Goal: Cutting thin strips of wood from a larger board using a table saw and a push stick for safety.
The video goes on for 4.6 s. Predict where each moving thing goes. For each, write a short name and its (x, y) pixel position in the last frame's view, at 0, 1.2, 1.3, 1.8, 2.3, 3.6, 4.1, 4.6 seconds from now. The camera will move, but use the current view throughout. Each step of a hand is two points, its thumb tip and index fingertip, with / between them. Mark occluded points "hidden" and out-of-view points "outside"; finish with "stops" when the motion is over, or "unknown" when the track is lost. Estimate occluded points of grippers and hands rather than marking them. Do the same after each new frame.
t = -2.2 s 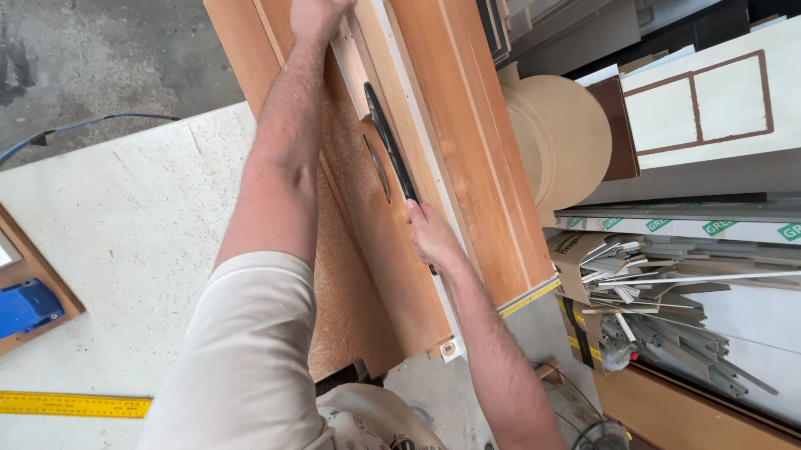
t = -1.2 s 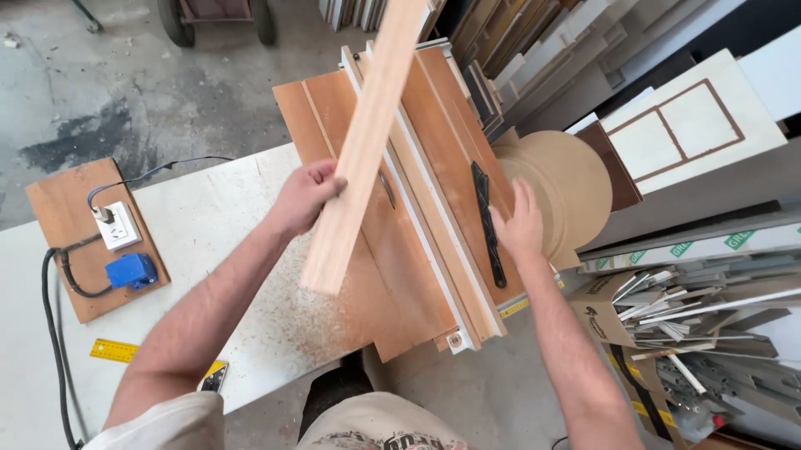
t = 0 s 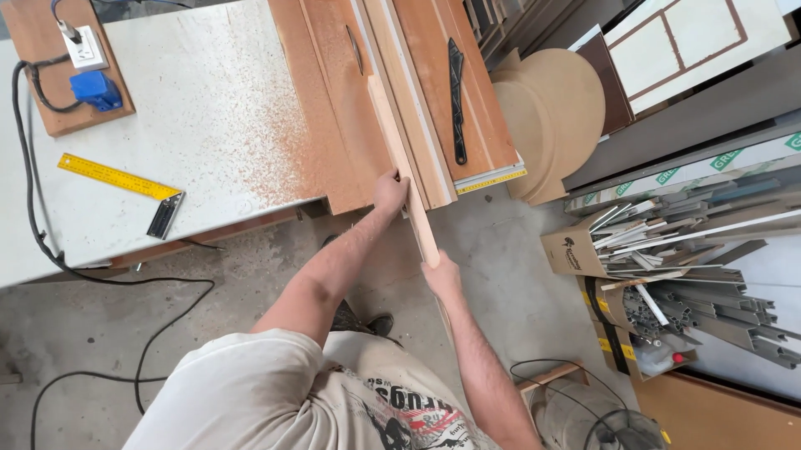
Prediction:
pale wooden board: (404, 175) (410, 190) (408, 185) (397, 147) (391, 123) (376, 58) (365, 37) (357, 8)
left hand: (409, 179)/(401, 169) (405, 157)/(394, 149) (404, 154)/(393, 146) (395, 130)/(388, 133) (388, 122)/(377, 123) (274, 203)/(268, 203) (251, 224)/(243, 225) (235, 227)/(228, 230)
right hand: (425, 262)/(435, 251) (460, 340)/(450, 305) (460, 337)/(447, 300) (450, 308)/(436, 265) (441, 276)/(427, 231) (415, 171)/(400, 128) (404, 137)/(388, 98) (387, 96)/(376, 57)

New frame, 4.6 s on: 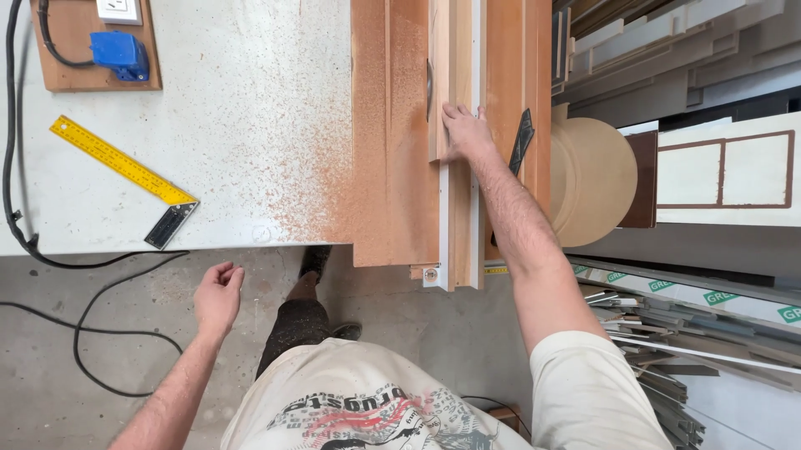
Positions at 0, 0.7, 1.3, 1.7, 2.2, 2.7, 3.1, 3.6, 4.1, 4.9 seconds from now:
pale wooden board: (441, 60) outside outside outside outside (578, 247) (503, 258) (487, 343) (465, 322) (439, 284)
left hand: (240, 270)/(230, 266) (236, 247)/(231, 245) (233, 276)/(227, 275) (235, 276)/(233, 276) (360, 66)/(358, 42) (502, 252)/(518, 188) (510, 327)/(484, 315) (485, 371)/(480, 346) (465, 360)/(454, 348) (441, 273)/(435, 248)
right hand: (440, 162)/(441, 114) (440, 90)/(442, 30) outside outside (488, 140)/(487, 139) (679, 371)/(640, 340) (440, 383)/(459, 367) (441, 449)/(461, 417) outside/(461, 441) (431, 412)/(445, 391)

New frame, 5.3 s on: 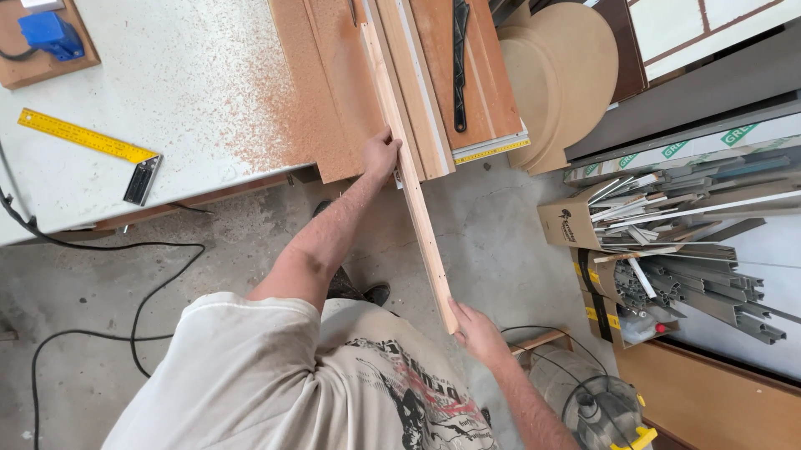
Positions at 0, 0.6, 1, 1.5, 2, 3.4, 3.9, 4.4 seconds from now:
pale wooden board: (408, 172) (410, 169) (407, 157) (397, 116) (387, 88) (374, 40) (375, 34) (364, 15)
black push stick: (459, 63) (459, 63) (459, 63) (459, 63) (459, 63) (459, 63) (463, 58) (419, 159)
left hand: (404, 143)/(395, 124) (405, 137)/(396, 118) (403, 126)/(393, 110) (392, 88)/(388, 92) (387, 85)/(385, 87) (410, 186)/(401, 144) (409, 176)/(399, 135) (397, 145)/(384, 101)
right hand: (457, 335)/(450, 298) (460, 328)/(447, 290) (457, 317)/(444, 275) (445, 276)/(432, 233) (435, 245)/(421, 200) (417, 182)/(403, 134) (456, 104)/(479, 96) (440, 213)/(441, 184)

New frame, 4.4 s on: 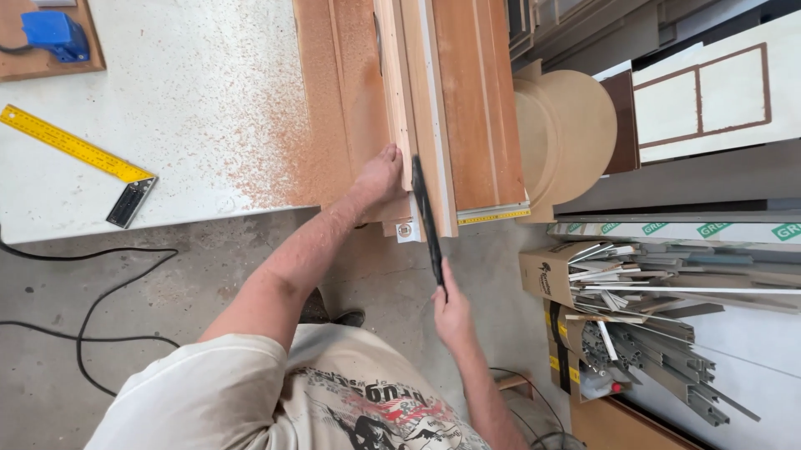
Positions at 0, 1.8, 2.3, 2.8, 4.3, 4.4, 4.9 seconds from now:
pale wooden board: (396, 75) outside outside outside outside outside outside
black push stick: (429, 228) (394, 82) outside (428, 5) (478, 135) stops
right hand: (443, 286)/(447, 256) (401, 147)/(407, 120) (388, 43)/(392, 23) (423, 59)/(436, 57) outside outside (31, 361)/(62, 348)

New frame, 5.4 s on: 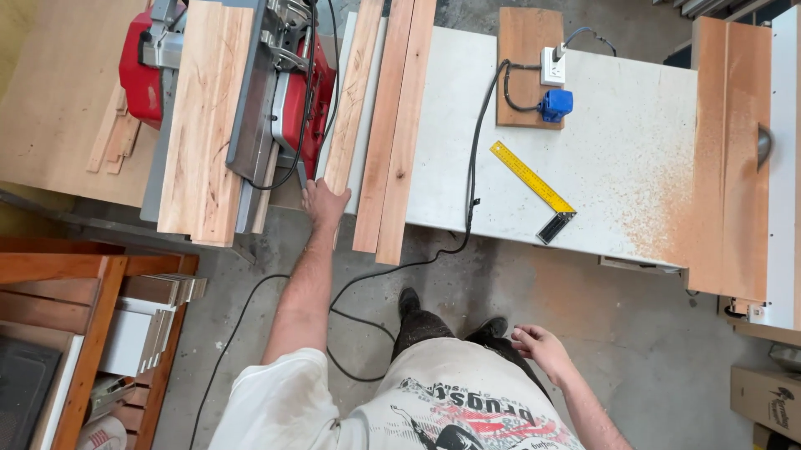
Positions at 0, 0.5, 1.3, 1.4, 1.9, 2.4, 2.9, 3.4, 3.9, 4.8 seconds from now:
pale wooden board: (349, 106) (346, 128) stops
reddish wooden board: (383, 119) (386, 122) (376, 114) (376, 108) (453, 157) (559, 178) (719, 231) outside outside (799, 280)
left hand: (348, 190)/(324, 183) (381, 210)/(355, 216) (361, 196)/(347, 204) (365, 192)/(350, 203) (393, 266)/(429, 284) (463, 279)/(483, 296) (583, 355)/(576, 330) (668, 410)/(648, 380) (667, 376)/(666, 361) (687, 335)/(654, 371)
right hand: (518, 330)/(515, 329) (504, 319)/(505, 317) (498, 308)/(500, 305) (498, 307)/(499, 303) (501, 196)/(476, 183) (570, 215)/(579, 195) (764, 299)/(715, 278) outside outside/(793, 335) outside

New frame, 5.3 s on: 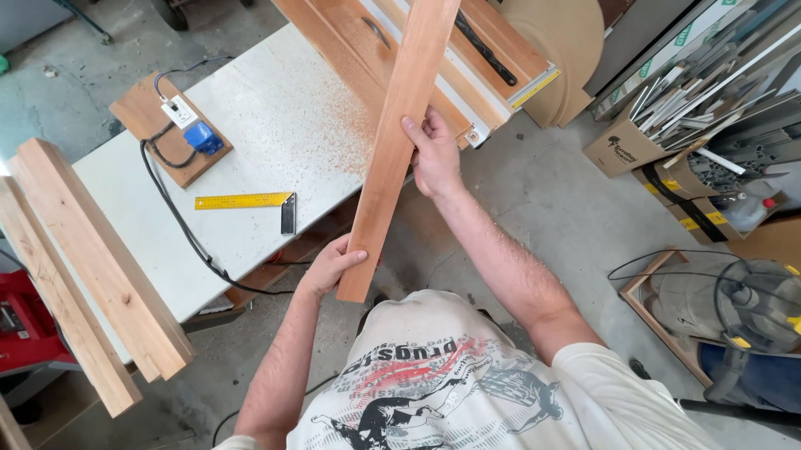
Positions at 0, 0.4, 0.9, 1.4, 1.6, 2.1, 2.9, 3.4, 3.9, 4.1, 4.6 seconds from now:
reddish wooden board: (400, 125) (405, 141) (416, 120) (411, 109) (423, 103) (453, 96) (500, 192) (505, 142) (491, 129) (488, 127) (490, 122)
left hand: (370, 259)/(373, 243) (371, 257)/(371, 245) (354, 231)/(362, 247) (380, 260)/(362, 248) (374, 259)/(360, 246) (392, 243)/(373, 201) (463, 158)/(468, 154) (480, 123)/(482, 126) (477, 112)/(463, 110) (474, 110)/(460, 108) (472, 106)/(472, 103)
right hand: (404, 118)/(413, 99) (416, 116)/(426, 103) (417, 124)/(431, 107) (413, 117)/(419, 90) (403, 110)/(420, 84) (405, 151)/(423, 127) (616, 297)/(603, 274) (575, 229)/(567, 213) (545, 197)/(545, 186) (541, 194)/(543, 183) (594, 233)/(567, 203)

